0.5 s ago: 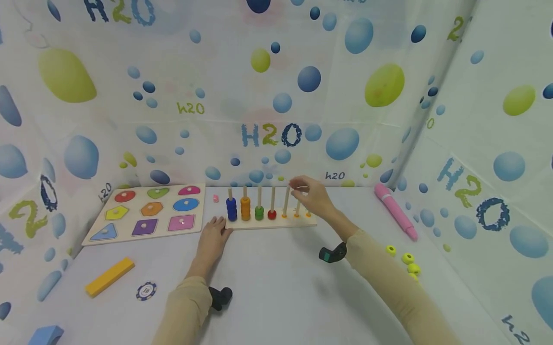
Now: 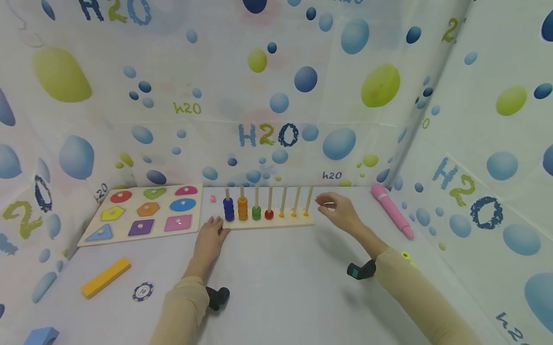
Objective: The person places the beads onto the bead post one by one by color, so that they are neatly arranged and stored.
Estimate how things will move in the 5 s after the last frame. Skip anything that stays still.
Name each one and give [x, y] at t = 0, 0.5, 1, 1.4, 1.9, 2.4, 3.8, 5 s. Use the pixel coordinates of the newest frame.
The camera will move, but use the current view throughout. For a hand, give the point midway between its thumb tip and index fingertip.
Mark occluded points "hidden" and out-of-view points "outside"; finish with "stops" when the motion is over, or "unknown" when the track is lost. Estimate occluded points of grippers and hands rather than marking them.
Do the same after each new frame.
red wooden bead: [369, 271] [369, 271] [369, 271] [371, 272] [368, 267] [341, 232] [271, 184] [269, 209]
right hand: [312, 203] [338, 230] [350, 255] [356, 272] [355, 266] [329, 232] [262, 182] [307, 186]

